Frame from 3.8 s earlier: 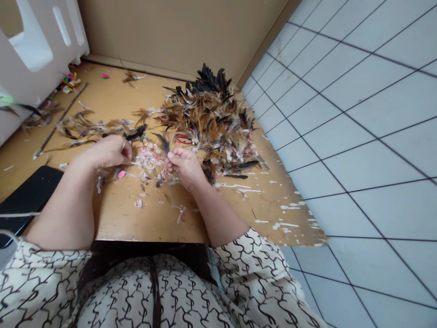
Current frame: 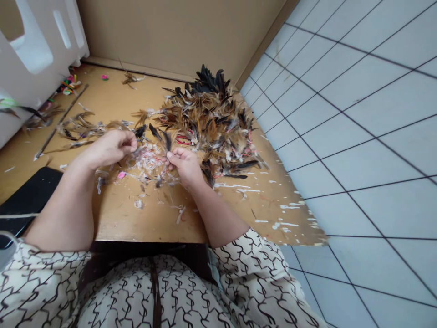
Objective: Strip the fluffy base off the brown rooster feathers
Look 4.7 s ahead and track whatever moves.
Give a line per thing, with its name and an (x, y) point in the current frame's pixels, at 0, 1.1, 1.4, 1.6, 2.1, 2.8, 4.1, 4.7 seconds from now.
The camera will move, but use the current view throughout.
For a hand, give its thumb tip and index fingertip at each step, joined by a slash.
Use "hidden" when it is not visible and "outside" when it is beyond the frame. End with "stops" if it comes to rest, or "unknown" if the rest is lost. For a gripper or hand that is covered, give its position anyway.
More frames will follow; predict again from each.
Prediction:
dark brown rooster feather tuft: (167, 140) (155, 147) (160, 140) (168, 139) (161, 140) (181, 133) (181, 137) (151, 116)
left hand: (133, 151)/(132, 152) (156, 163)/(152, 164) (157, 157)/(154, 153) (163, 161)/(159, 155) (169, 154)/(159, 153) (174, 144)/(172, 147) (174, 156)/(168, 157) (151, 139)/(146, 139)
right hand: (161, 151)/(170, 158) (157, 162)/(160, 166) (160, 156)/(165, 162) (162, 149)/(168, 158) (157, 154)/(162, 161) (170, 147)/(172, 149) (169, 145)/(170, 150) (178, 141)/(182, 144)

